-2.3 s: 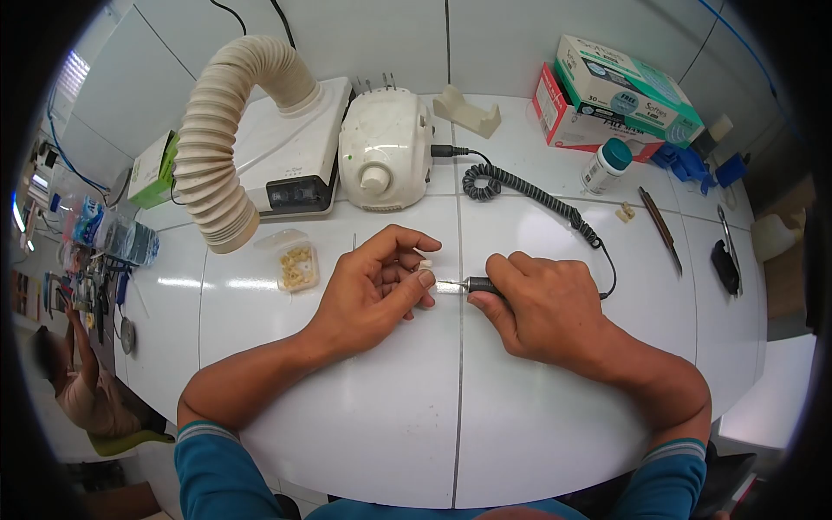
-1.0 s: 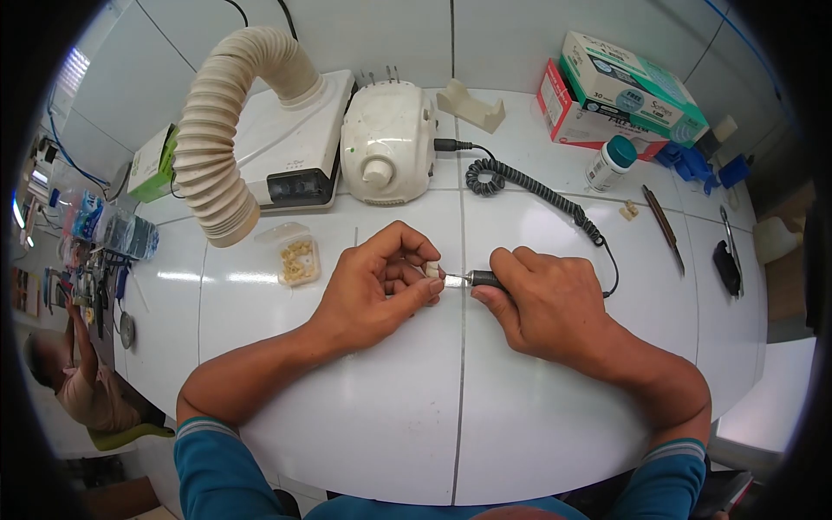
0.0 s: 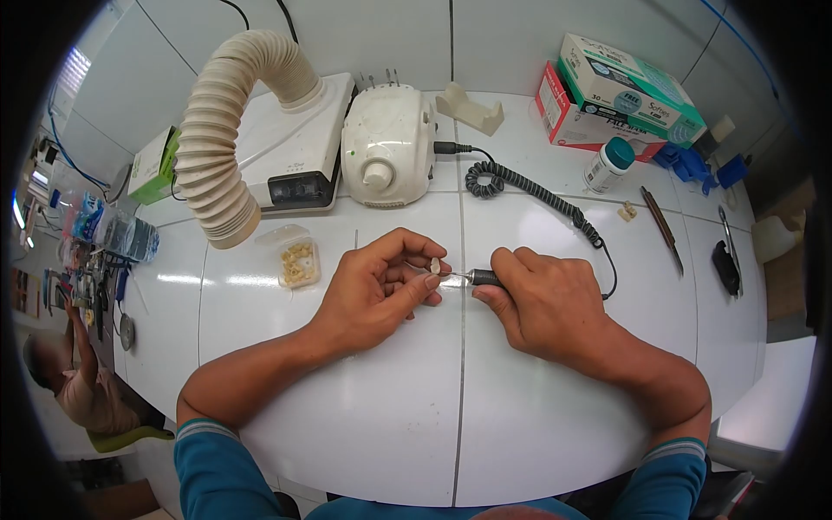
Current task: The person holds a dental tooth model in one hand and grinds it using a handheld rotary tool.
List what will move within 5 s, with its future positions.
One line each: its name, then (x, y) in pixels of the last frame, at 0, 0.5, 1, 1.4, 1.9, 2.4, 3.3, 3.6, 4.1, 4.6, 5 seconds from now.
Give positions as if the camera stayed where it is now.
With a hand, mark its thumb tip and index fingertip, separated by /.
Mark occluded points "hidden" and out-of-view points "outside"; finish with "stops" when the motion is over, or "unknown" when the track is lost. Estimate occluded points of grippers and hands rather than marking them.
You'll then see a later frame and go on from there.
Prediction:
small ivory tooth model: (435, 265) (435, 273) (437, 278) stops
left hand: (433, 279)/(438, 255) (436, 289)/(436, 266) (442, 293)/(438, 269) (439, 294)/(433, 271) (440, 296)/(435, 274) (440, 295)/(435, 277) stops

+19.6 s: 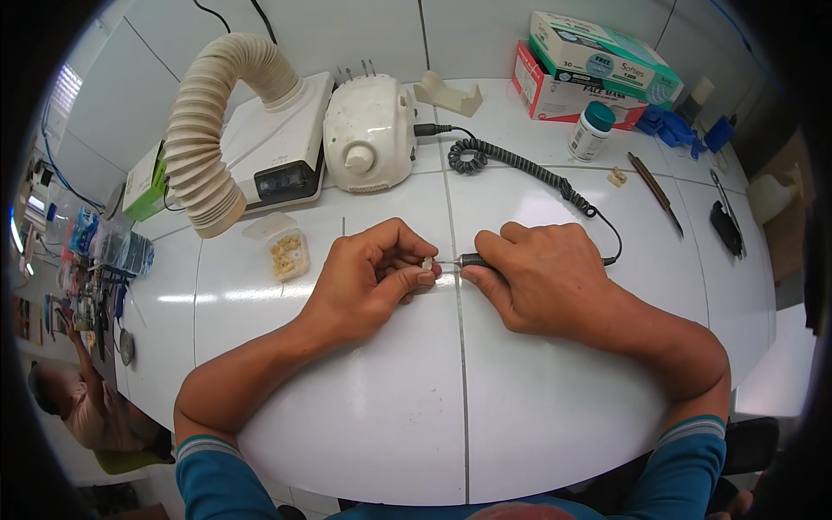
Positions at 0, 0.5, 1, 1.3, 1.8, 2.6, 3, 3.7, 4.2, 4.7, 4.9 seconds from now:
left hand: (424, 272)/(427, 258) (427, 273)/(428, 257) (427, 276)/(430, 262) (424, 273)/(429, 260) (426, 272)/(428, 261) (426, 274)/(428, 260) (428, 273)/(427, 256) (431, 277)/(424, 256) (433, 278)/(424, 262) (438, 278)/(427, 266) (440, 279)/(426, 266)

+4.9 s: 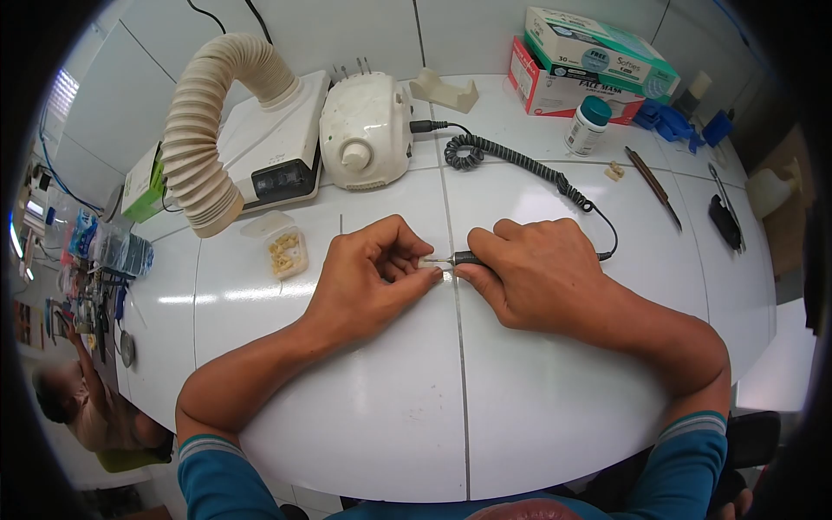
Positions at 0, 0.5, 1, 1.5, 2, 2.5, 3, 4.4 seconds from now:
left hand: (437, 274)/(423, 262) (435, 279)/(420, 265) (435, 276)/(420, 264) (435, 277)/(420, 265) (434, 277)/(417, 266) (435, 277)/(418, 266) (431, 275)/(422, 257) (425, 262)/(426, 247)

